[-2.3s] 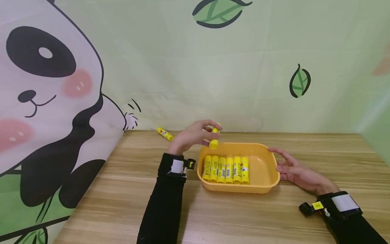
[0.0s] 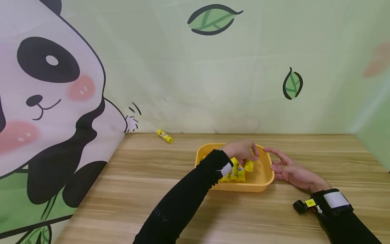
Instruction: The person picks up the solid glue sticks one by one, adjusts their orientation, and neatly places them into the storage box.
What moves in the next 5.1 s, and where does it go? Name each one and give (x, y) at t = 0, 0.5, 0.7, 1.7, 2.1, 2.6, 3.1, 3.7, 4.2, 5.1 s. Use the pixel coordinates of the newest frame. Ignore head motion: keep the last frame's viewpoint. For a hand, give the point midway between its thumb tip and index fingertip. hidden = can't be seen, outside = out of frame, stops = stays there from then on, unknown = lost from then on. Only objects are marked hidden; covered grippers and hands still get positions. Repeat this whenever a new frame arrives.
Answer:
yellow glue stick: (249, 161) (250, 167) (249, 169) (250, 175) (250, 175) (250, 175) (251, 172) (260, 171) stops
left hand: (250, 156) (251, 161) (251, 162) (248, 167) (247, 167) (248, 166) (252, 163) (253, 145) (238, 128) (209, 115)

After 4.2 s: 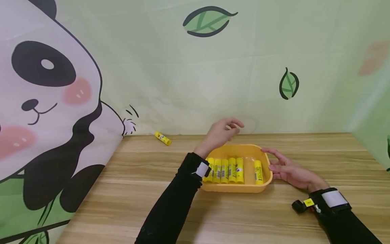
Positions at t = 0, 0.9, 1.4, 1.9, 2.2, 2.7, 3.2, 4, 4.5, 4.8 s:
left hand: (236, 128) (206, 116) (187, 112) (166, 114) (162, 120) (163, 127) (165, 130) (165, 134) stops

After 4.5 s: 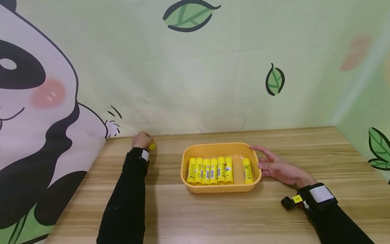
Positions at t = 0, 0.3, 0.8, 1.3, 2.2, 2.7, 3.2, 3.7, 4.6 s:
yellow glue stick: (150, 143) (151, 142) (156, 138) (162, 135) (179, 130) (190, 129) (199, 130) (206, 133) (221, 141)
left hand: (152, 137) (153, 136) (158, 132) (162, 129) (180, 124) (189, 124) (197, 125) (204, 128) (218, 136)

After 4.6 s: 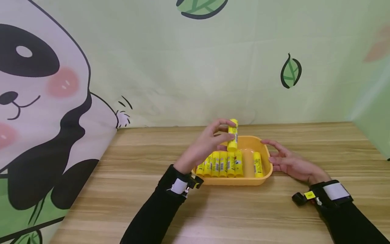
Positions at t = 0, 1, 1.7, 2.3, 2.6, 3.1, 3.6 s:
yellow glue stick: (233, 135) (252, 151) (249, 163) stops
left hand: (229, 129) (251, 147) (249, 158) (248, 161) (248, 161) (248, 159) (249, 151)

